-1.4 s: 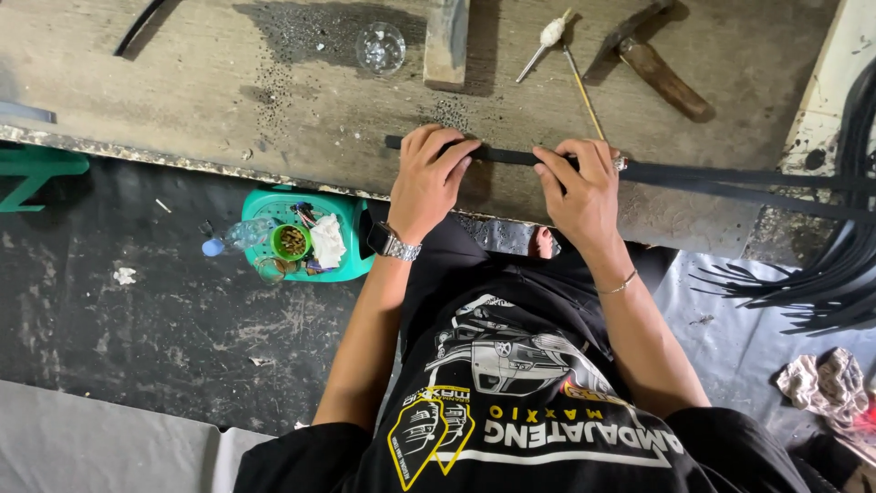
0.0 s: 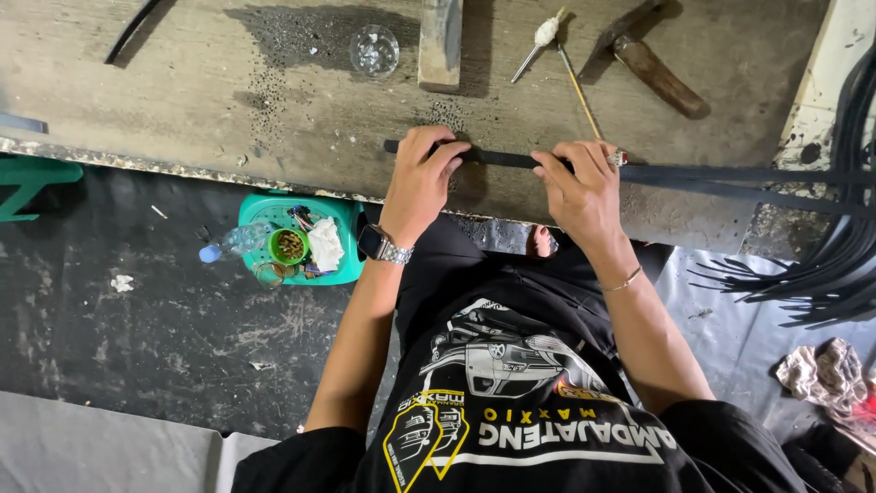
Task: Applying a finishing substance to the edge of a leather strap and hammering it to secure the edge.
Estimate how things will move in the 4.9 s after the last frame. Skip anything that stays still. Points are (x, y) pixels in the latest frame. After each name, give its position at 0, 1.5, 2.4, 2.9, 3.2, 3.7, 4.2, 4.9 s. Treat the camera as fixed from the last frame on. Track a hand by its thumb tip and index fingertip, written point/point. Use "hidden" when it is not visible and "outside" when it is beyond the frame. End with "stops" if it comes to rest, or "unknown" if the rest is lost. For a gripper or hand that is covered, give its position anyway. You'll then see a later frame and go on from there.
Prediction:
thin yellow paintbrush: (579, 92) (584, 105) (539, 153) (575, 108) (553, 121) (531, 144) (525, 146) (562, 160)
black leather strap with holes: (684, 173) (700, 175) (682, 175) (667, 174) stops
black leather strap: (698, 186) (713, 192) (696, 191) (681, 189) stops
right hand: (538, 163)/(536, 156) (589, 147)/(600, 138) (550, 188)/(553, 169) (528, 139)/(534, 130) (513, 140)/(511, 136) (496, 148)/(494, 149) (504, 149)/(497, 151) (527, 153)/(523, 153)

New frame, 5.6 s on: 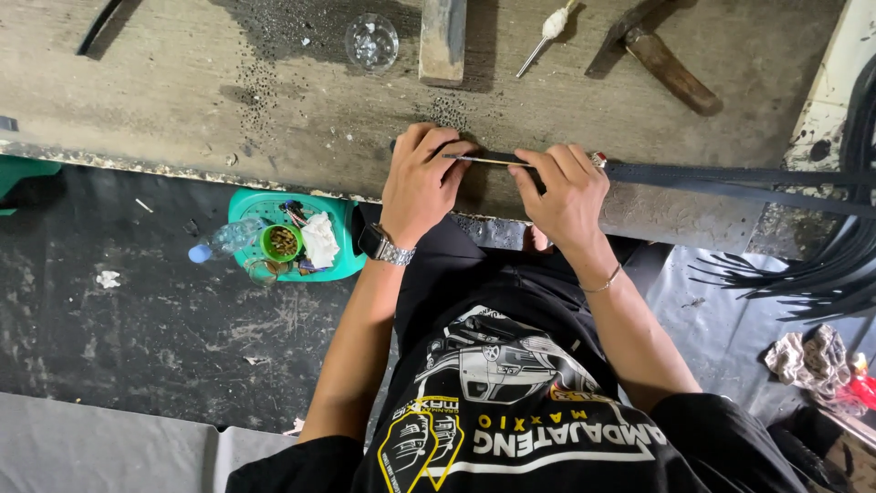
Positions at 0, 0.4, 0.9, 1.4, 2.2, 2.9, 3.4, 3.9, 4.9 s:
thin yellow paintbrush: (509, 163) (509, 168) (514, 166) (511, 166) (569, 152) (530, 168) (603, 148) (597, 151) (540, 171)
left hand: (469, 155)/(470, 151) (471, 158)/(473, 151) (496, 161)/(500, 154) (497, 161)/(498, 154) (495, 160)/(495, 154) (497, 160)/(495, 154) (495, 159)/(499, 152) (514, 161)/(515, 155) (514, 161)/(513, 158)
right hand: (513, 162)/(518, 155) (515, 162)/(519, 159) (515, 164)/(520, 161) (513, 161)/(520, 159) (528, 154)/(514, 160) (499, 161)/(502, 166) (560, 143)/(540, 158) (555, 150)/(537, 164) (514, 164)/(517, 170)

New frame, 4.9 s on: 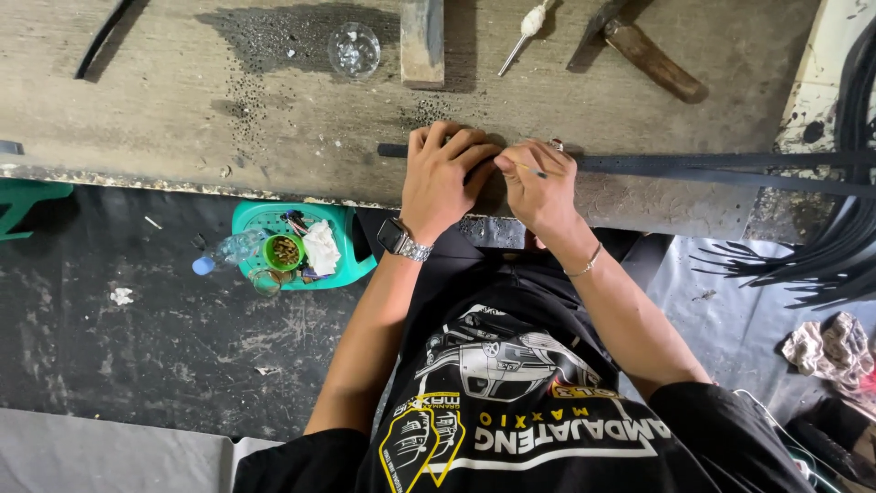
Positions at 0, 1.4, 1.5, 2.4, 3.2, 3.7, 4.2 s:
thin yellow paintbrush: (524, 166) (560, 196) (559, 194) (580, 161) (555, 167) (631, 151) (617, 168)
black leather strap with holes: (673, 160) (692, 163) (694, 163) (683, 162) (677, 161) (687, 164) (693, 167)
black leather strap: (687, 174) (705, 177) (706, 176) (696, 177) (690, 174) (699, 176) (705, 180)
left hand: (498, 157)/(497, 153) (500, 154)/(503, 149) (505, 158)/(506, 149) (516, 162)/(515, 154) (518, 161)/(516, 154) (520, 160)/(521, 153) (524, 163)/(525, 152)
right hand: (497, 160)/(502, 166) (543, 165)/(544, 163) (542, 164)/(543, 162) (541, 159)/(528, 160) (527, 160)/(524, 166) (591, 147)/(569, 153) (580, 161)/(562, 164)

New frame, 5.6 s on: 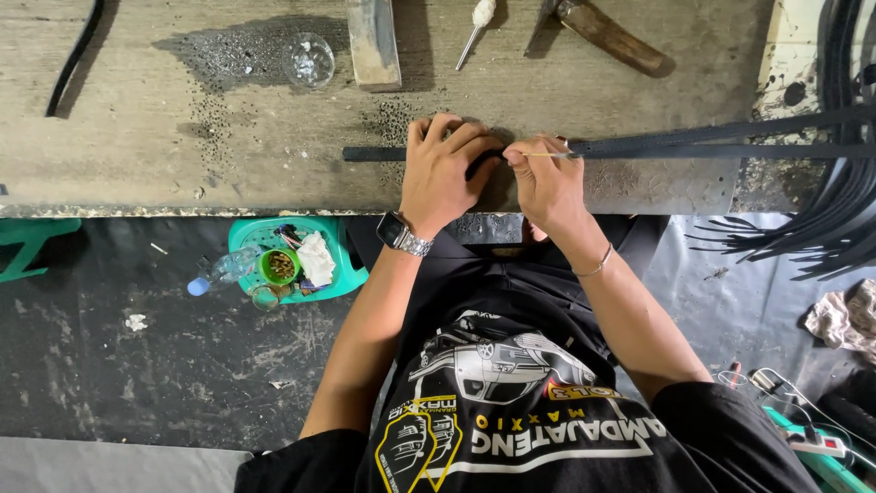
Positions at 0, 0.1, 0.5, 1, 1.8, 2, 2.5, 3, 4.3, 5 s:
thin yellow paintbrush: (543, 155) (530, 154) (616, 134) (606, 149) (586, 150) (568, 153) (620, 131) (627, 145) (580, 159) (648, 152)
black leather strap with holes: (650, 138) (647, 137) (647, 141) (662, 142) (665, 140) (661, 139) (651, 140) (669, 139) (667, 140) (677, 142)
black leather strap: (664, 151) (661, 151) (661, 151) (676, 154) (679, 152) (674, 152) (664, 150) (682, 152) (679, 151) (689, 155)
left hand: (497, 157)/(496, 150) (497, 157)/(497, 150) (499, 153)/(497, 149) (519, 159)/(517, 145) (520, 158)/(519, 149) (520, 158)/(518, 149) (522, 155)/(520, 149) (521, 155)/(524, 145) (533, 159)/(533, 149) (536, 157)/(537, 146)
right hand: (512, 152)/(510, 158) (504, 152)/(505, 158) (564, 135)/(545, 145) (559, 146)/(544, 151) (545, 149)/(533, 154) (537, 151)/(530, 155) (576, 137)/(556, 147) (581, 143)/(565, 150) (548, 154)/(545, 162) (600, 151)/(580, 156)

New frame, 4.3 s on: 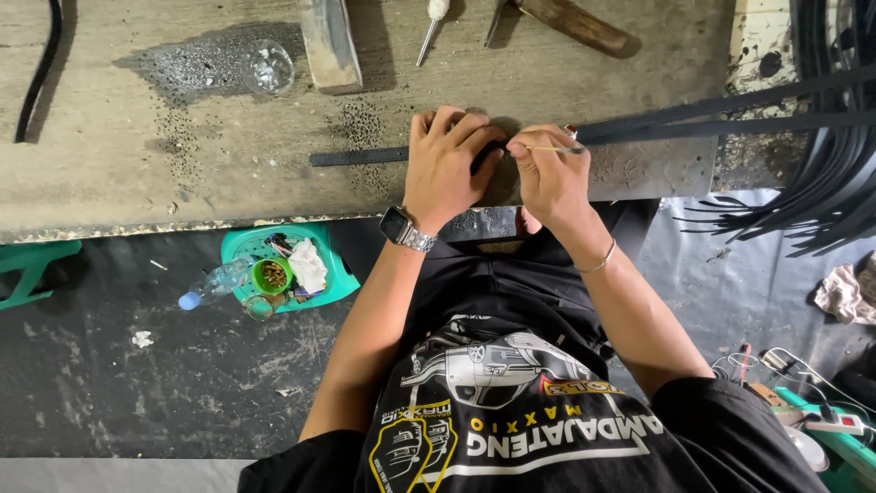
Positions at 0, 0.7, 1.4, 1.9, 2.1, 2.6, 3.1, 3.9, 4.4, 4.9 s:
thin yellow paintbrush: (546, 148) (612, 136) (659, 133) (591, 139) (574, 144) (616, 149) (583, 180) (584, 183) (583, 183) (645, 145)
black leather strap with holes: (632, 122) (642, 123) (664, 120) (650, 124) (646, 124) (642, 124) (655, 125) (660, 132) stops
black leather strap: (646, 133) (655, 136) (677, 133) (663, 137) (659, 137) (655, 135) (667, 136) stops
left hand: (501, 151)/(498, 141) (502, 149)/(502, 138) (521, 150)/(524, 138) (519, 154)/(521, 141) (519, 153)/(521, 140) (520, 153)/(519, 140) (522, 149)/(525, 139) (521, 148)/(526, 138) (539, 148)/(543, 136) (545, 149)/(545, 137)
right hand: (512, 145)/(512, 153) (563, 138)/(545, 144) (624, 127)/(592, 132) (550, 141)/(538, 148) (542, 142)/(534, 148) (603, 137)/(580, 142) (558, 146)/(560, 140) (560, 146)/(563, 142) (563, 146)/(564, 144) (610, 136)/(583, 135)

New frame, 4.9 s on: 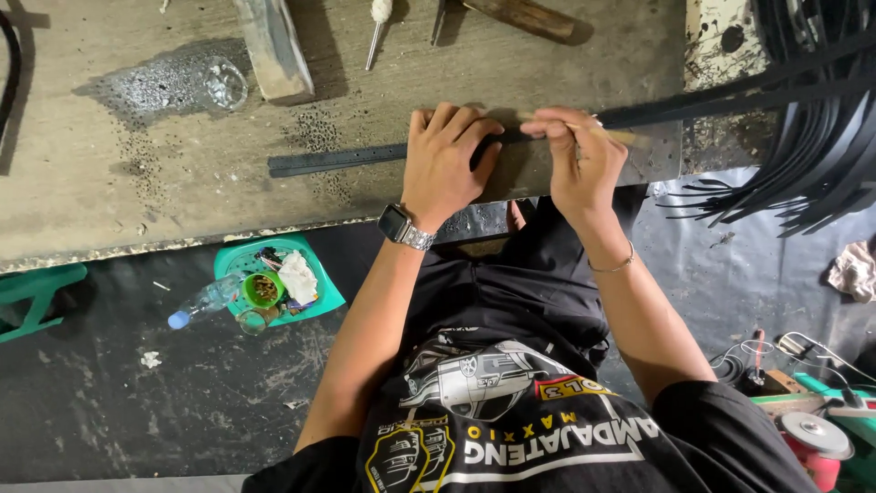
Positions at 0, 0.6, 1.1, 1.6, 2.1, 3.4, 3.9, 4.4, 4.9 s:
thin yellow paintbrush: (595, 131) (563, 129) (538, 140) (618, 114) (615, 116) (552, 143) (650, 129) (630, 147) (616, 137)
black leather strap with holes: (613, 116) (603, 114) (590, 117) (612, 118) (627, 118) (617, 113) (637, 110) (602, 101) (595, 104)
black leather strap: (627, 120) (617, 120) (604, 122) (626, 123) (640, 124) (631, 119) (650, 118) (638, 123) (627, 128)
left hand: (501, 143)/(498, 132) (498, 145)/(496, 132) (499, 145)/(497, 132) (500, 141)/(499, 131) (514, 144)/(511, 129) (515, 141)/(512, 132) (512, 139)/(513, 130) (495, 109)/(506, 100) (420, 142)/(430, 130)
right hand: (558, 125)/(535, 126) (521, 131)/(509, 136) (507, 135)/(506, 142) (573, 119)/(553, 133) (570, 124)/(550, 133) (523, 134)/(524, 141) (611, 120)/(584, 124) (588, 130)/(569, 122) (581, 132)/(558, 139)

